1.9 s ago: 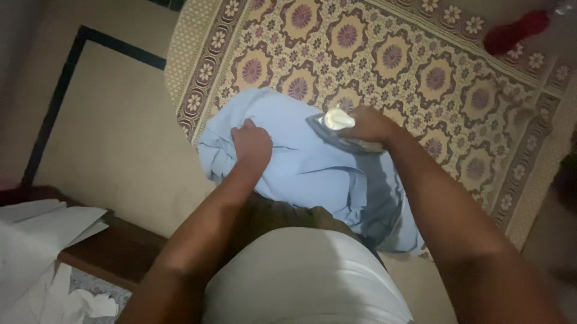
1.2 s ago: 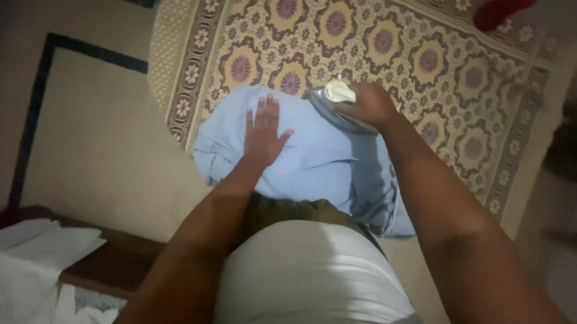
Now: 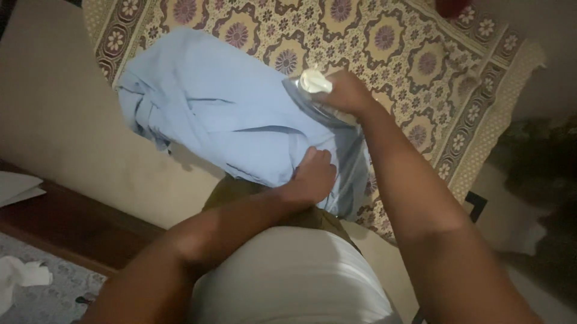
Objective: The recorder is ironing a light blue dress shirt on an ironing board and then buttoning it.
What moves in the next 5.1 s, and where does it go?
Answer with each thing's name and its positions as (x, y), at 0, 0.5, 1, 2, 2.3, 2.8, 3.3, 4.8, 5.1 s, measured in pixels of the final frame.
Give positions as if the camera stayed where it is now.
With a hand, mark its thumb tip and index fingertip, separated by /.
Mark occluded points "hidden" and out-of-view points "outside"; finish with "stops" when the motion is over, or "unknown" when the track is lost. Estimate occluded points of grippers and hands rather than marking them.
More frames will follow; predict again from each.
white and grey clothes iron: (317, 97) (332, 101) (321, 121) (322, 122) (322, 115) (280, 91) (232, 61) (425, 133) (438, 137)
light blue dress shirt: (245, 121) (250, 125) (248, 128) (249, 129) (244, 132) (237, 132) (231, 127) (259, 132) (259, 132)
left hand: (332, 181)/(328, 178) (328, 181)/(328, 176) (326, 187)/(324, 179) (326, 182)/(326, 179) (289, 122)/(290, 118) (205, 99)/(193, 83) (183, 95)/(188, 90) (342, 153)/(332, 116) (341, 156)/(334, 117)
right hand: (313, 100)/(323, 92) (324, 103)/(335, 97) (314, 125)/(326, 116) (315, 127)/(326, 117) (312, 119)/(322, 107) (269, 94)/(280, 84) (223, 67)/(234, 54) (431, 118)/(443, 119) (452, 117)/(454, 126)

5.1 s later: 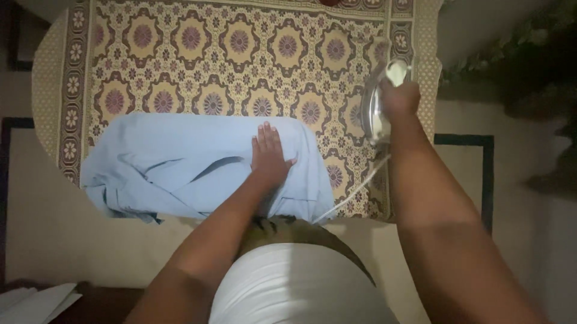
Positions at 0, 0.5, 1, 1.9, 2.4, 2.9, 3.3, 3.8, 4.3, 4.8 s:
white and grey clothes iron: (382, 103) (386, 93) (392, 101) (379, 131) (369, 142) (368, 140) (364, 142) (376, 154) stops
left hand: (295, 159)/(272, 128) (304, 168)/(302, 157) (373, 226)/(372, 216) (322, 160)/(326, 153) (353, 175)/(356, 152) (350, 171)/(352, 163) (352, 174)/(356, 160) (337, 180)/(340, 166) (210, 189)/(198, 162) (197, 175)/(199, 167)
right hand: (382, 81)/(390, 88) (393, 82)/(398, 81) (393, 98)/(399, 95) (359, 157)/(365, 154) (354, 181)/(366, 174) (375, 193)/(381, 189) (451, 187)/(462, 188) (435, 125)/(447, 117) (394, 147)/(422, 139) (251, 165)/(252, 161)

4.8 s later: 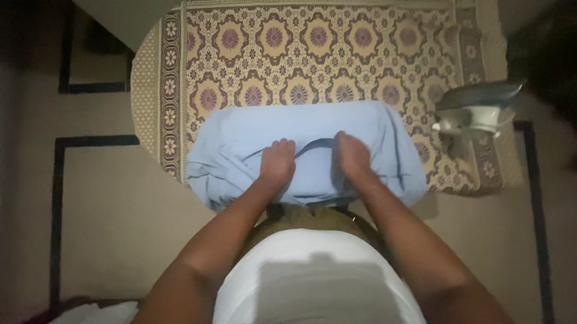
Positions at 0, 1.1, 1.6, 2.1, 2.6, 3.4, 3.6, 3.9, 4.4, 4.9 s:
left hand: (290, 158)/(291, 150) (272, 136)/(273, 117) (287, 98)/(284, 106) (310, 163)/(312, 164) (314, 184)/(310, 182) (316, 178)/(315, 181) stops
right hand: (340, 146)/(339, 142) (366, 139)/(367, 136) (350, 102)/(356, 106) (313, 174)/(333, 166) (319, 185)/(329, 186) (323, 180)/(323, 181) stops

